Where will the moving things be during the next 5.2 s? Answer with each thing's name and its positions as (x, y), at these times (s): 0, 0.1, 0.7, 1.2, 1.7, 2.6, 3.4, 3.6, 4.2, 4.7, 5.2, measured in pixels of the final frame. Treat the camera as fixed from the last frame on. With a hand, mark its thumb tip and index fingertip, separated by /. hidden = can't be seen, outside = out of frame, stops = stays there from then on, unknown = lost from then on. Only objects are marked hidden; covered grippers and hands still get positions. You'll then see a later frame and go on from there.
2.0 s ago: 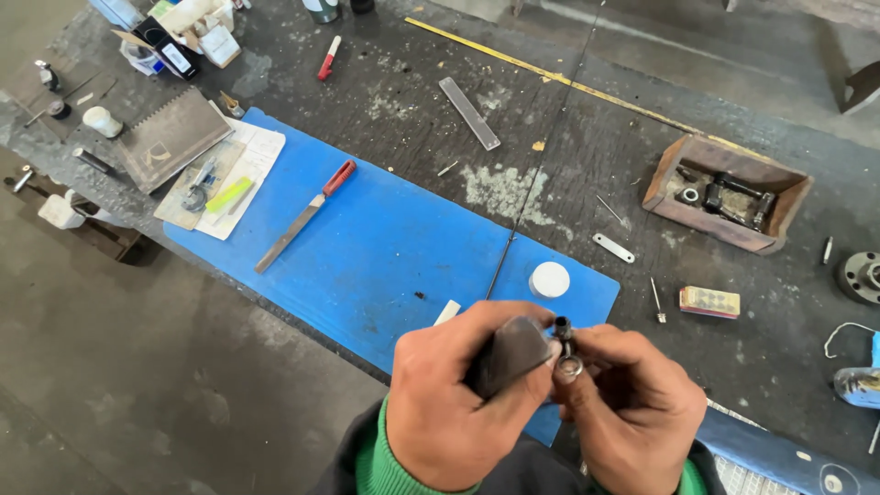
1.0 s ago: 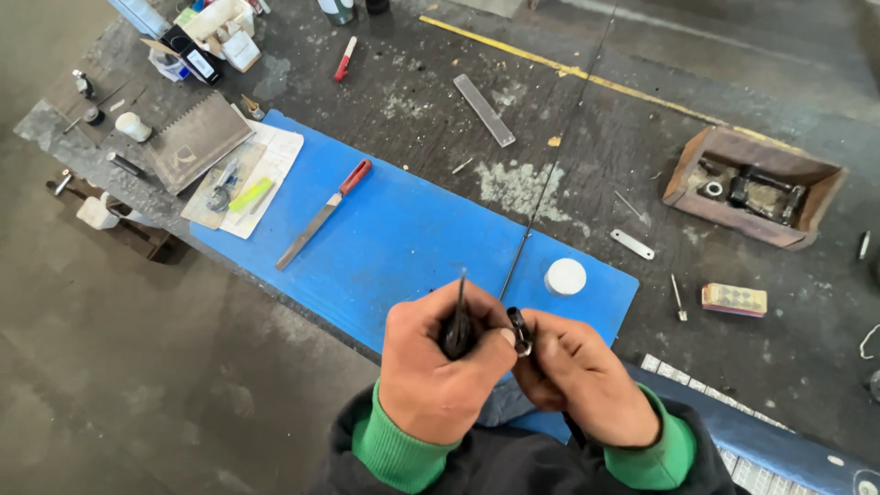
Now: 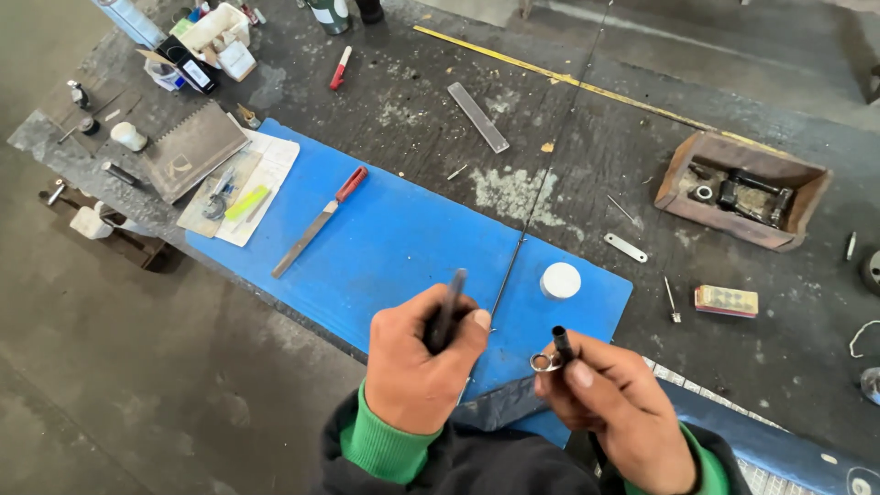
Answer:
dark-bladed knife: (445, 316) (458, 317) (578, 366) (586, 382) (564, 365) (569, 382) (574, 401) (564, 399) (554, 397) (570, 408) (506, 394)
black fishing rod section with ring guide: (568, 357) (575, 353) (581, 337) (587, 347) (593, 338) (592, 336) (600, 341) (594, 336) (595, 335) (605, 339) (595, 340)
left hand: (480, 315)/(471, 328) (491, 323)/(471, 312) (580, 402)/(520, 351) (585, 416)/(533, 355) (573, 397)/(523, 345) (574, 426)/(520, 337) (567, 445)/(522, 348) (560, 445)/(524, 354) (557, 438)/(533, 358) (560, 454)/(546, 359) (524, 435)/(501, 347)
right hand: (577, 364)/(544, 373) (594, 356)/(555, 364) (602, 377)/(596, 334) (615, 400)/(590, 333) (606, 379)/(593, 339) (619, 385)/(602, 322) (617, 398)/(604, 320) (593, 381)/(604, 320) (581, 364)/(610, 324) (598, 377)/(612, 323) (594, 373)/(594, 325)

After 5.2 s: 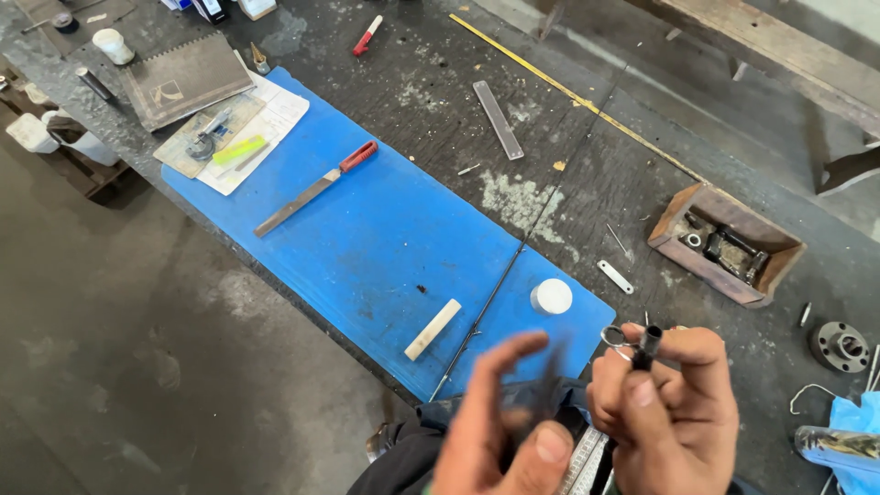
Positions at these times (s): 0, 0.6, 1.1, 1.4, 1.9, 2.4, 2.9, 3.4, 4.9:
dark-bladed knife: (542, 392) (586, 320) (538, 320) (517, 371) (554, 403) (549, 418) (551, 416) (548, 413) (559, 420)
black fishing rod section with ring guide: (645, 355) (600, 359) (589, 375) (588, 359) (604, 374) (610, 383) (613, 382) (613, 379) (624, 382)
left hand: (567, 433)/(534, 348) (594, 369)/(577, 356) (565, 356)/(558, 357) (577, 391)/(570, 364) (619, 410)/(596, 398) (621, 418)/(613, 402) (621, 417)/(613, 404) (619, 414)/(609, 401) (631, 423)/(613, 419)
right hand: (642, 384)/(644, 340) (604, 384)/(618, 353) (592, 397)/(616, 353) (590, 374)/(604, 334) (629, 369)/(625, 343) (636, 361)/(630, 341) (635, 376)/(608, 368) (635, 377)/(608, 368) (643, 386)/(611, 396)

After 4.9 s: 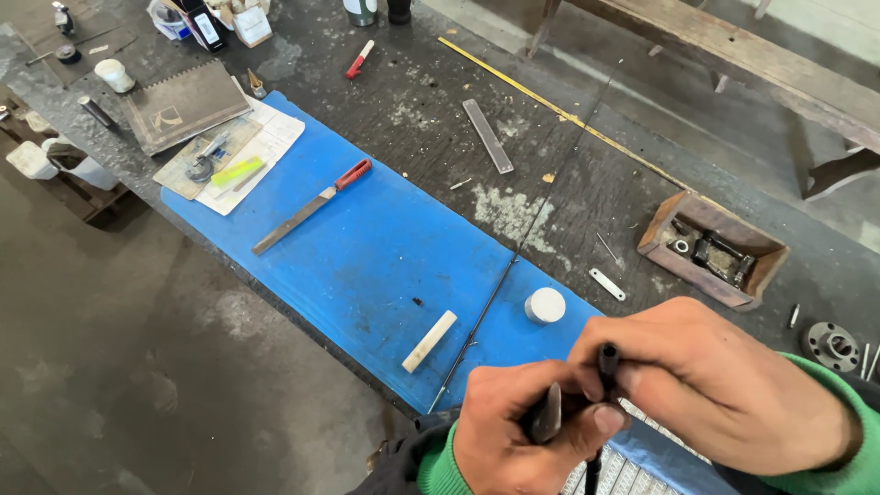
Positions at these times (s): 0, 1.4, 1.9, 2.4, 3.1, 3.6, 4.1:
dark-bladed knife: (547, 414) (592, 350) (574, 337) (569, 337) (550, 332) (548, 331) (545, 324)
black fishing rod section with ring guide: (606, 375) (600, 362) (594, 364) (585, 363) (576, 356) (563, 355) (559, 349)
left hand: (615, 414)/(598, 412) (622, 405)/(575, 357) (647, 409)/(545, 359) (642, 391)/(546, 342) (622, 369)/(533, 341) (612, 375)/(521, 333) (610, 371)/(515, 327)
right hand: (624, 378)/(594, 388) (629, 381)/(594, 332) (621, 374)/(599, 326) (612, 362)/(593, 323) (598, 351)/(585, 321) (596, 350)/(578, 335) (592, 344)/(578, 327)

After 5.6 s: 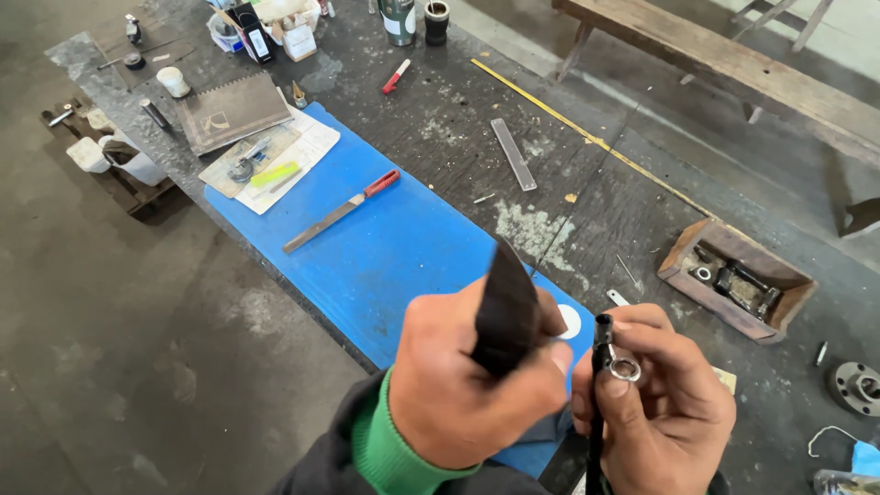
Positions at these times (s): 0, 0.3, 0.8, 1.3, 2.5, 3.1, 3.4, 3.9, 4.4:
dark-bladed knife: (505, 313) (537, 306) (514, 281) (510, 281) (507, 268) (449, 270) (446, 271) (477, 254) (658, 334)
black fishing rod section with ring guide: (602, 352) (598, 352) (577, 350) (559, 335) (554, 306) (593, 315) (621, 343) (642, 356) (635, 357)
left hand: (578, 360)/(544, 344) (583, 356)/(578, 346) (566, 353)/(560, 354) (558, 339)/(546, 352) (547, 306)/(537, 289) (512, 283)/(509, 283) (496, 285)/(496, 279) (507, 258)/(483, 249) (638, 355)/(623, 330)
right hand: (611, 372)/(619, 333) (602, 369)/(617, 334) (570, 372)/(596, 335) (577, 358)/(548, 327) (540, 326)/(547, 298) (608, 322)/(572, 302) (648, 351)/(597, 333) (674, 356)/(616, 350) (669, 357)/(637, 314)

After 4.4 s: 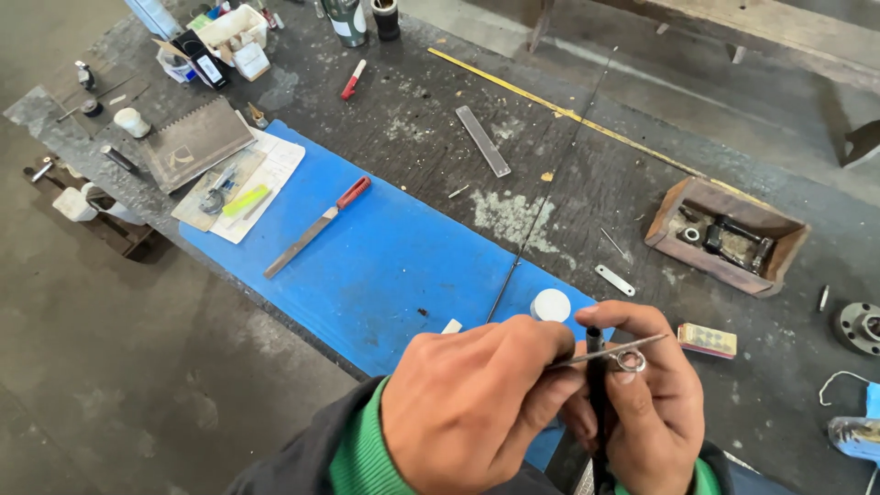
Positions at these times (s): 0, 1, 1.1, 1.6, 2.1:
dark-bladed knife: (591, 356) (547, 349) (552, 351) (553, 347) (565, 356)
black fishing rod section with ring guide: (595, 366) (575, 364) (575, 361) (571, 353) (574, 341)
left hand: (573, 382)/(555, 356) (629, 390)/(533, 350) (622, 388)/(519, 351) (606, 381)/(533, 333) (603, 409)/(524, 330)
right hand: (627, 364)/(596, 315) (593, 367)/(576, 326) (596, 370)/(575, 325) (589, 356)/(573, 317) (588, 373)/(576, 334)

